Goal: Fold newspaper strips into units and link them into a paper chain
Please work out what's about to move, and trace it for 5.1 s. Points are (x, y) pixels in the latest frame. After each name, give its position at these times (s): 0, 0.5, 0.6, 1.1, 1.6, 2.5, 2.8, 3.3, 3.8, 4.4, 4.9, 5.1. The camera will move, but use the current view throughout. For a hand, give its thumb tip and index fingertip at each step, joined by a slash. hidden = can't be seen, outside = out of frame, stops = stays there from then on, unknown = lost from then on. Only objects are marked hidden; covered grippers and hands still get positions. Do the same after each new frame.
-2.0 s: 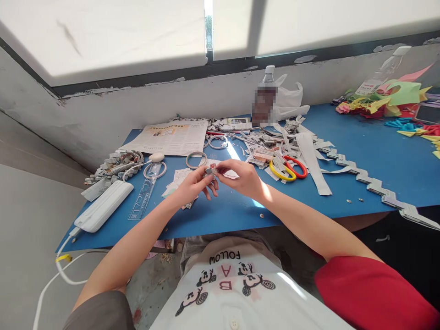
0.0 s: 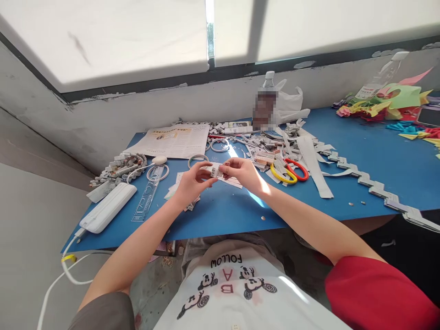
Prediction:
short folded newspaper chain: (214, 171) (213, 170) (212, 170) (204, 165) (211, 183) stops
printed newspaper strip: (192, 204) (192, 204) (192, 204) (192, 204) (192, 204) (188, 199) (185, 193) (216, 202) (221, 198) stops
left hand: (219, 181)/(213, 167) (209, 174)/(211, 166) (210, 174)/(212, 166) (202, 163)/(199, 157) (209, 180)/(207, 175) (195, 199)/(192, 194) (196, 187)/(194, 185) (215, 194)/(213, 192) (210, 196)/(216, 191) (212, 193)/(209, 198) (210, 195)/(211, 198) (206, 199)/(209, 203)
right hand: (218, 168)/(223, 170) (215, 175)/(213, 162) (215, 176)/(212, 165) (218, 171)/(218, 154) (220, 175)/(222, 180) (231, 151)/(210, 180) (221, 164)/(212, 183) (224, 191)/(220, 189) (234, 193)/(228, 195) (228, 196)/(229, 197) (232, 193)/(231, 195) (236, 198)/(233, 200)

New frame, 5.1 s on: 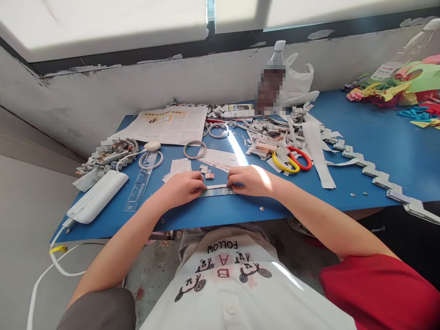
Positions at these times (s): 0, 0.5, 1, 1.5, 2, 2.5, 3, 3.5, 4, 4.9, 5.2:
printed newspaper strip: (217, 190) (216, 191) (216, 193) (216, 193) (214, 196) (217, 196) (218, 180) (217, 166) (217, 186) (216, 175) (210, 165)
left hand: (201, 190)/(205, 193) (207, 189)/(208, 188) (200, 193)/(208, 197) (207, 192)/(210, 192) (208, 213)/(216, 199) (212, 213)/(213, 200) (216, 182)/(216, 189) (220, 170)/(220, 177) (223, 183)/(218, 192) (218, 171)/(218, 175) (220, 173)/(218, 172)
right hand: (233, 188)/(230, 190) (228, 188)/(228, 189) (226, 197)/(227, 194) (226, 194)/(226, 194) (222, 207)/(216, 201) (235, 207)/(224, 202) (225, 177)/(225, 179) (222, 166)/(219, 166) (225, 186)/(218, 186) (219, 181)/(220, 171) (220, 178)/(221, 168)

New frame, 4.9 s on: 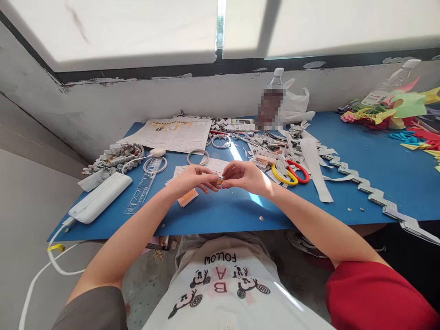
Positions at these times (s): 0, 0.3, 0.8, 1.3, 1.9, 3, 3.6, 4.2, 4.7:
printed newspaper strip: (220, 181) (215, 171) (213, 165) (213, 165) (214, 166) (214, 169) (216, 168) (215, 166) (226, 175)
left hand: (221, 177)/(220, 182) (223, 179)/(221, 178) (221, 169)/(218, 170) (221, 167)/(219, 169) (221, 165)/(218, 171) (221, 170)/(216, 176) (222, 169)/(217, 175) (222, 171)/(221, 176) (228, 182)/(223, 190)
right hand: (222, 187)/(223, 178) (223, 184)/(224, 175) (221, 171)/(219, 175) (223, 168)/(224, 177) (224, 169)/(221, 167) (224, 178)/(222, 178) (222, 175)/(222, 169) (223, 175)/(227, 169) (227, 173)/(219, 176)

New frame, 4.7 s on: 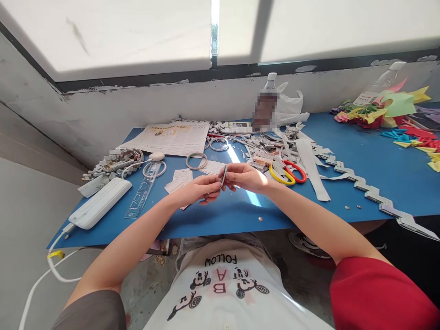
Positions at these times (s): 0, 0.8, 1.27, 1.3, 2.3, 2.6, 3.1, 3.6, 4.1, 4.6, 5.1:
left hand: (226, 184)/(222, 193) (224, 182)/(221, 183) (221, 179)/(220, 178) (221, 179)/(220, 178) (222, 177)/(221, 175) (220, 176)/(219, 173) (221, 175)/(224, 170) (225, 181)/(226, 188) (221, 183)/(224, 181) (221, 178)/(218, 184) (227, 180)/(221, 186)
right hand: (224, 175)/(217, 178) (223, 181)/(223, 181) (226, 177)/(220, 179) (226, 177)/(220, 178) (223, 179)/(223, 178) (221, 182)/(222, 179) (219, 179)/(221, 178) (219, 187)/(225, 186) (222, 188)/(231, 183) (221, 174)/(229, 182) (219, 171)/(228, 182)

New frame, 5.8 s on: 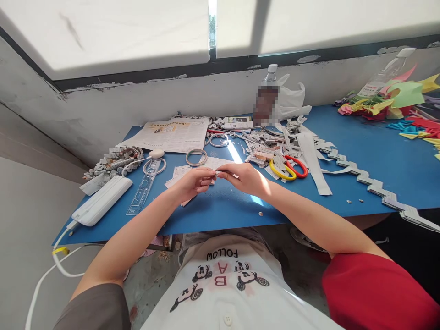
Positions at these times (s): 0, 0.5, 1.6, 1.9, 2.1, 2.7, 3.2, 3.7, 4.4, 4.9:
short folded newspaper chain: hidden (209, 179) (209, 173) (211, 178) (213, 177) (215, 181) (215, 181) (216, 175) (217, 171) (218, 171)
left hand: (218, 174)/(213, 178) (211, 184)/(214, 179) (212, 163)/(213, 171) (216, 166)/(211, 175) (220, 168)/(217, 175) (221, 172)/(217, 181) (222, 172)/(217, 181) (221, 167)/(216, 176) stops
right hand: (219, 176)/(216, 176) (223, 168)/(226, 178) (221, 170)/(223, 173) (218, 169)/(219, 174) (216, 170)/(221, 175) (220, 175)/(222, 175) (221, 174)/(224, 178) (219, 171)/(224, 174) (220, 167)/(220, 170) (220, 166)/(221, 170)

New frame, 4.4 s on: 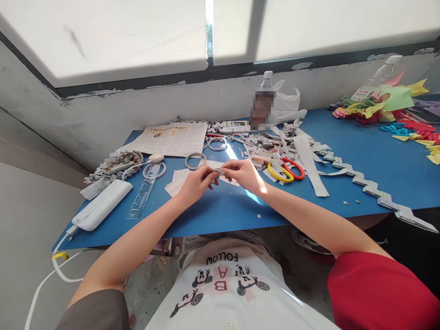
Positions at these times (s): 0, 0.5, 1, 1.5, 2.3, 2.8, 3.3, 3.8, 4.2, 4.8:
left hand: (220, 173)/(217, 178) (220, 172)/(217, 177) (220, 171)/(216, 178) (219, 172)/(216, 179) (218, 170)/(215, 178) (214, 173)/(219, 168) (220, 180)/(227, 170) (218, 178)/(227, 168) (219, 178)/(228, 168) (217, 174)/(224, 168)
right hand: (219, 171)/(219, 174) (219, 170)/(220, 174) (221, 170)/(222, 175) (218, 173)/(223, 176) (220, 170)/(222, 176) (222, 164)/(225, 182) (222, 173)/(226, 181) (222, 173)/(222, 180) stops

